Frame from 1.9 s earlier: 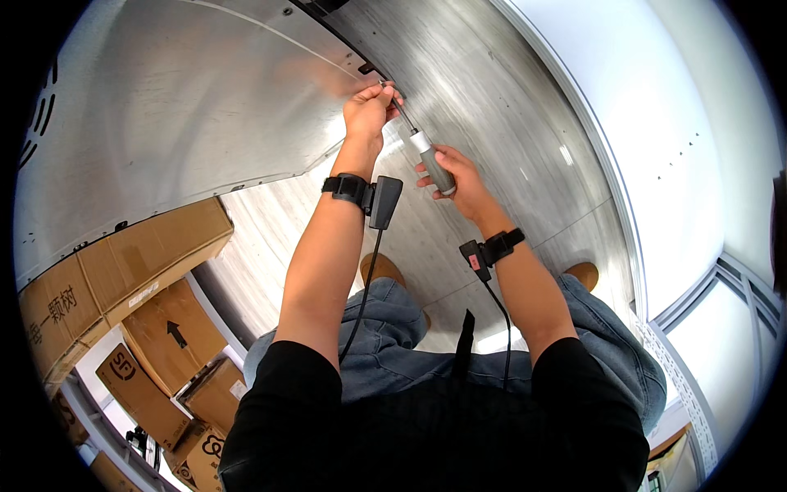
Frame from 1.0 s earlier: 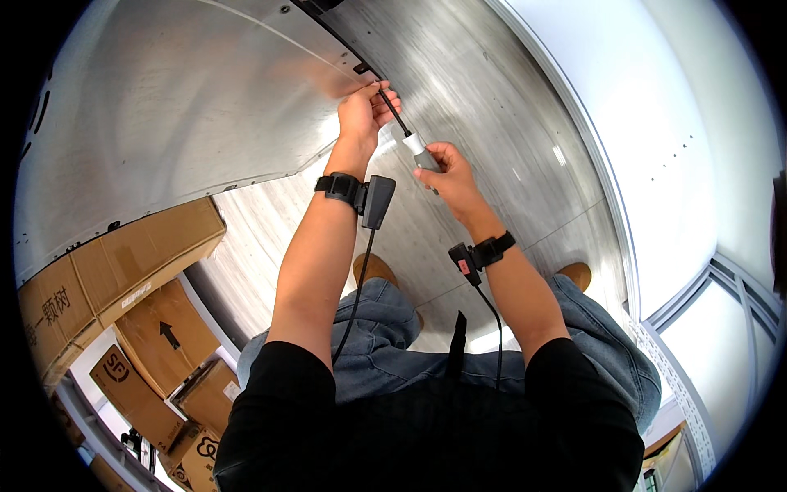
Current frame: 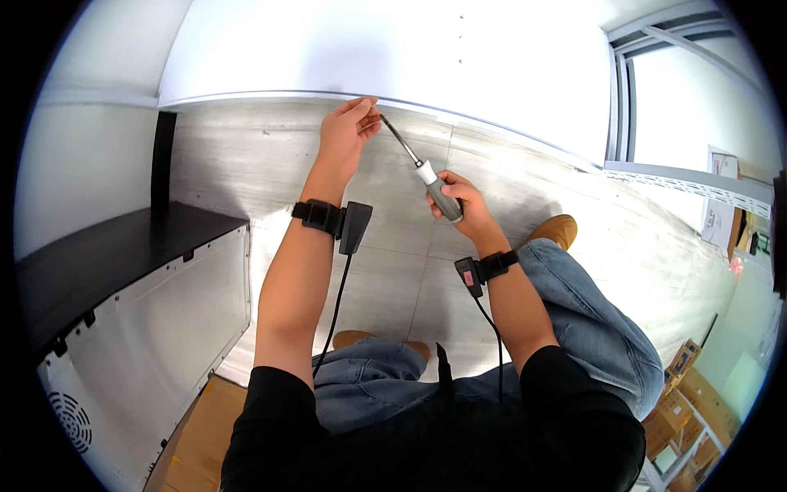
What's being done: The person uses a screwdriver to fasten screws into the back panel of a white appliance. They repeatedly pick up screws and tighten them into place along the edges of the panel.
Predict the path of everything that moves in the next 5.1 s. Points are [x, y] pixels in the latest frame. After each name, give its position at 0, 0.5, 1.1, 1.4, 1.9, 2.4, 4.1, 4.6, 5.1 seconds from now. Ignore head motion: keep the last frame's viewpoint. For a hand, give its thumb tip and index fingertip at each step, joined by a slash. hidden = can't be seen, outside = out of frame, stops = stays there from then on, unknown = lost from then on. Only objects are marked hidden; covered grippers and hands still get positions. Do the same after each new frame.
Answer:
gray-handled screwdriver: [427, 173] [476, 161] [469, 168] [425, 174] [314, 236] [287, 253] [296, 250] stops
small metal screw: [376, 108] [458, 84] [458, 91] stops
left hand: [364, 100]/[373, 100] [450, 89]/[448, 86] [443, 91]/[441, 81] [377, 110]/[380, 110] [266, 219]/[274, 207] [250, 239]/[254, 230] [256, 235]/[256, 232] stops
right hand: [445, 185]/[432, 182] [491, 175]/[475, 172] [483, 184]/[466, 179] [441, 188]/[426, 186] [331, 239]/[328, 238] [303, 256]/[305, 252] [311, 258]/[315, 254] [310, 268]/[314, 249] [315, 267]/[315, 244]

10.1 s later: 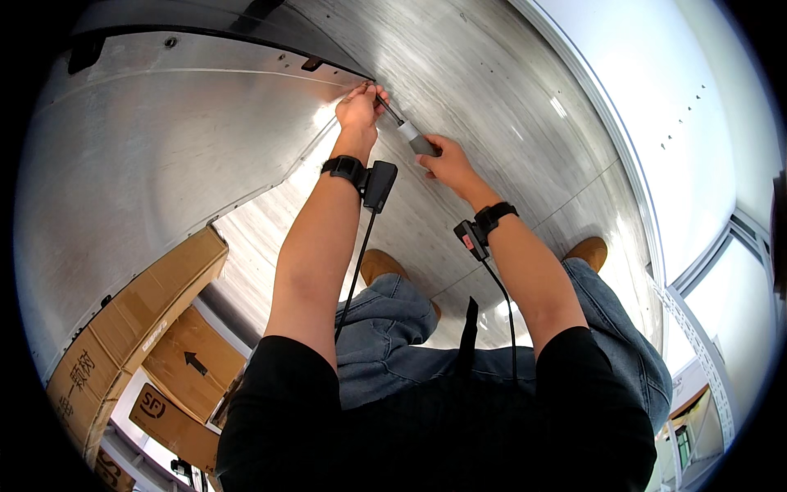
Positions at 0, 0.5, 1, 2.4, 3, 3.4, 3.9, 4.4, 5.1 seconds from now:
gray-handled screwdriver: [408, 132] [407, 133] [413, 138] [594, 197] [589, 194] [578, 162] [515, 186] [239, 396] [125, 437]
small metal screw: [369, 84] [368, 85] [373, 89] [682, 169] [689, 190] [689, 190] [689, 190] [689, 190] hidden
left hand: [372, 84]/[374, 83] [367, 83]/[374, 84] [370, 89]/[377, 83] [634, 135]/[635, 131] [626, 128]/[629, 121] [594, 79]/[593, 77] [433, 33]/[457, 20] [57, 283]/[61, 218] unknown
right hand: [415, 157]/[420, 142] [411, 157]/[420, 144] [413, 168]/[425, 145] [582, 216]/[590, 201] [577, 213]/[583, 199] [566, 204]/[572, 180] [537, 255]/[514, 206] [360, 451]/[300, 390] outside/[159, 469]

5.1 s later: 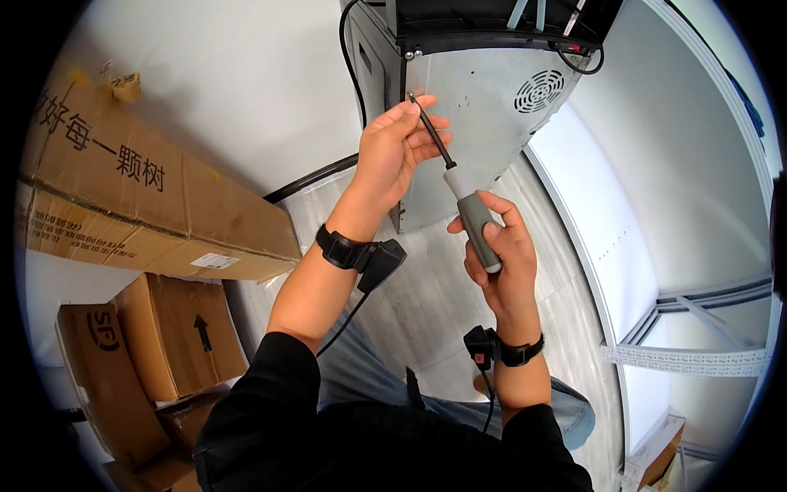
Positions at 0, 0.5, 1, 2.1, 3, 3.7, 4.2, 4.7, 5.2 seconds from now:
gray-handled screwdriver: [459, 183] [461, 180] [462, 178] [450, 185] [441, 189] [441, 190] [440, 192] [440, 193] [442, 201]
left hand: [412, 104]/[435, 101] [416, 103]/[439, 101] [418, 103]/[439, 101] [429, 112]/[436, 104] [431, 114]/[438, 108] [431, 113]/[437, 108] [424, 114]/[435, 107] [430, 113]/[436, 109] [422, 113]/[434, 109]
right hand: [491, 222]/[479, 197] [495, 220]/[479, 197] [498, 217]/[480, 196] [481, 221]/[461, 193] [448, 224]/[450, 195] [444, 230]/[454, 197] [462, 226]/[446, 201] [437, 237]/[450, 201] [442, 245]/[454, 208]

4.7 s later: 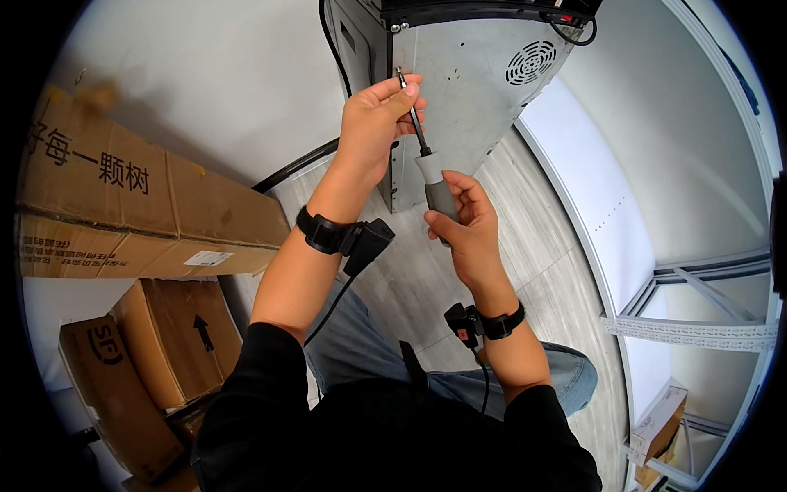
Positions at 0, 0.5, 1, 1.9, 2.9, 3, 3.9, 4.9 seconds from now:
gray-handled screwdriver: [429, 167] [432, 176] [508, 186] [608, 200] [610, 209] [610, 206] [507, 192] [423, 203]
small metal screw: [397, 69] [399, 77] [450, 114] [597, 165] [597, 163] [598, 163] hidden hidden
left hand: [414, 83]/[420, 80] [405, 84]/[419, 80] [449, 111]/[459, 107] [595, 162]/[594, 163] [595, 164]/[596, 159] [593, 164]/[593, 158] [438, 150]/[453, 146] [395, 119]/[424, 117]
right hand: [428, 214]/[440, 176] [434, 223]/[445, 183] [538, 212]/[527, 191] [619, 211]/[611, 207] [617, 221]/[611, 216] [618, 218]/[611, 214] [536, 203]/[521, 194] [453, 235]/[430, 217]

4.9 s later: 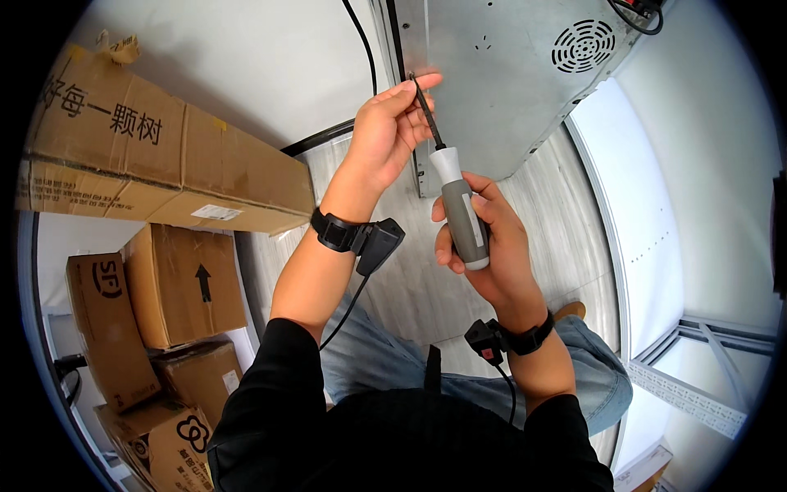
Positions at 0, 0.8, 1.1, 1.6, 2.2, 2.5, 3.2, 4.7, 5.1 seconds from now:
gray-handled screwdriver: [446, 165] [435, 172] [436, 173] [437, 174] [437, 174] [438, 177] [435, 179] [644, 235] [651, 250]
small metal screw: [411, 75] [411, 75] [411, 75] [411, 75] [411, 75] [411, 75] [418, 76] [636, 185] [648, 190]
left hand: [409, 83]/[438, 80] [435, 95]/[438, 92] [426, 94]/[435, 87] [435, 101]/[436, 93] [434, 101]/[436, 93] [426, 100]/[433, 90] [426, 90]/[435, 89] [634, 178]/[634, 182] [647, 191]/[644, 193]
right hand: [482, 194]/[455, 179] [419, 214]/[448, 184] [447, 214]/[429, 192] [421, 222]/[437, 193] [423, 231]/[434, 196] [449, 224]/[433, 193] [445, 223]/[430, 199] [658, 251]/[644, 248] [658, 264]/[648, 257]

